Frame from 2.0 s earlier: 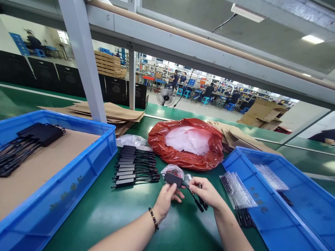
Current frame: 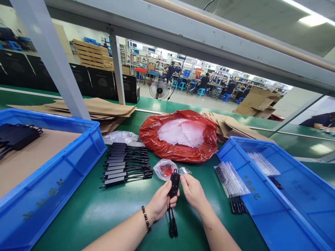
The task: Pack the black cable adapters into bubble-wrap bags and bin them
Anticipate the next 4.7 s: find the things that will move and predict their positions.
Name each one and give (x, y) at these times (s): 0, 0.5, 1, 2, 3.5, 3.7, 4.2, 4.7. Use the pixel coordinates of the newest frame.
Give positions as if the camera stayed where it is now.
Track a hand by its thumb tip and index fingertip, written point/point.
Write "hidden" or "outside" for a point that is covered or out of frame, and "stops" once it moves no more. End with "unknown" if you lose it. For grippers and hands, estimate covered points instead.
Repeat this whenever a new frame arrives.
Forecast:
black cable adapter: (174, 185) (172, 185) (175, 181) (172, 177) (179, 189) (181, 187) (182, 184) (183, 187)
bubble-wrap bag: hidden hidden hidden hidden (193, 174) (189, 174) (186, 179) (187, 183)
left hand: (173, 180)/(177, 185) (170, 177)/(175, 186) (180, 192)/(178, 187) (176, 189)/(176, 182) (181, 196)/(176, 177) (182, 195)/(182, 185) (182, 191)/(182, 192) (184, 200)/(185, 190)
right hand: (182, 176)/(182, 186) (187, 172)/(190, 183) (197, 168)/(199, 170) (187, 138)/(188, 134) (187, 185)/(190, 191) (189, 184)/(192, 191) (187, 186)/(191, 193) (187, 192)/(189, 200)

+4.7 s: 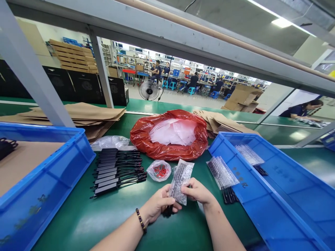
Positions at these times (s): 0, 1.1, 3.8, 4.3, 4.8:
black cable adapter: (177, 185) (172, 191) hidden hidden hidden
bubble-wrap bag: (181, 181) (175, 186) hidden hidden hidden
black cable adapter: (106, 188) (106, 188) hidden hidden (156, 191)
right hand: (180, 190)/(183, 198) (176, 184)/(180, 194) unknown

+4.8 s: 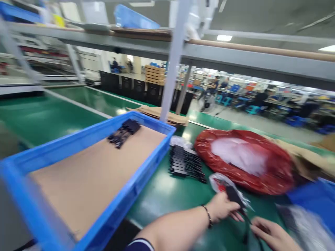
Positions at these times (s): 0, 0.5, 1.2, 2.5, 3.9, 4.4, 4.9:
black cable adapter: (234, 197) (251, 195) (244, 194) (245, 188) (249, 186) (243, 181) (250, 184)
left hand: (248, 209)/(242, 206) (244, 201)/(237, 198) (227, 183)/(237, 196) (230, 186)/(234, 194) (242, 201)/(238, 195) (237, 196)/(235, 192) (240, 200)/(240, 196)
right hand: (248, 226)/(259, 238) (247, 222)/(254, 233) (256, 197)/(254, 201) (241, 190)/(238, 197) (257, 186)/(257, 188) (227, 152)/(224, 151) (268, 178)/(264, 180)

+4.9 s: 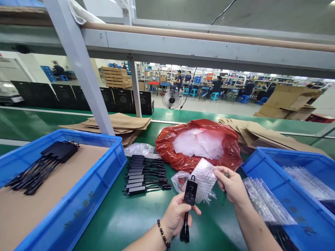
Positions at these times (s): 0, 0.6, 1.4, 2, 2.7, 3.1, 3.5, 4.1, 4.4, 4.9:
black cable adapter: (191, 192) (201, 202) (198, 196) (196, 206) (193, 204) (245, 212) (253, 207) hidden hidden hidden
bubble-wrap bag: (203, 179) (213, 182) (201, 186) (200, 204) (195, 201) (241, 204) (249, 199) hidden hidden hidden
green tweezers: (224, 198) (223, 210) (225, 219) hidden hidden hidden hidden (221, 214) (238, 226) (238, 226)
left hand: (193, 207)/(195, 199) (200, 213)/(204, 209) (197, 202)/(198, 200) (200, 208)/(203, 202) (201, 211)/(202, 205) (208, 226)/(206, 221) (207, 225)/(206, 222) (206, 219)/(207, 220) stops
right hand: (215, 170)/(214, 172) (216, 179)/(217, 188) (205, 193)/(211, 205) (202, 207)/(206, 216) (194, 198)/(197, 210) (238, 196)/(241, 202) (247, 192)/(252, 192) (218, 198)/(229, 194) (244, 191)/(266, 182) (240, 193)/(262, 175)

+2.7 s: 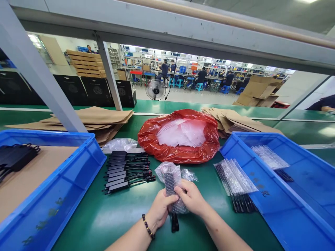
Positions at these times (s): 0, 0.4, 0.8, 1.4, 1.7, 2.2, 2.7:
black cable adapter: (173, 192) (220, 189) (227, 183) hidden hidden hidden hidden
bubble-wrap bag: (175, 188) (217, 183) (224, 178) hidden hidden hidden hidden
green tweezers: hidden hidden hidden (199, 196) (213, 203) stops
left hand: (181, 197)/(182, 191) (187, 209)/(186, 205) (186, 208)/(186, 205) (186, 202)/(187, 203) (185, 201)/(187, 202) (186, 201)/(188, 201) (186, 200)/(189, 200)
right hand: (174, 186)/(177, 196) (215, 177)/(217, 181) (222, 172)/(226, 171) (198, 182)/(207, 177) (220, 171)/(237, 162) (217, 174)/(234, 156) (210, 178)/(223, 154)

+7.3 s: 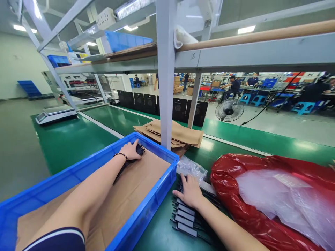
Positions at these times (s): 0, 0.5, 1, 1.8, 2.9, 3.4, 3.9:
bunch of black cable adapters: (136, 151) (130, 140) (230, 179) (189, 206) (191, 208) outside hidden
row of black cable adapters: (195, 213) (193, 232) (195, 246) stops
brown cardboard sheet: (177, 131) (177, 131) (177, 131) (177, 131) (190, 130) (150, 177) hidden
left hand: (141, 157)/(138, 139) (137, 143)/(124, 109) (253, 208)/(228, 124) (189, 224)/(178, 182) (185, 227)/(186, 191) outside/(208, 226) unknown
right hand: (174, 192)/(181, 175) (167, 240)/(172, 209) (208, 247)/(228, 203) (199, 229)/(189, 188) (218, 135)/(218, 133) unknown

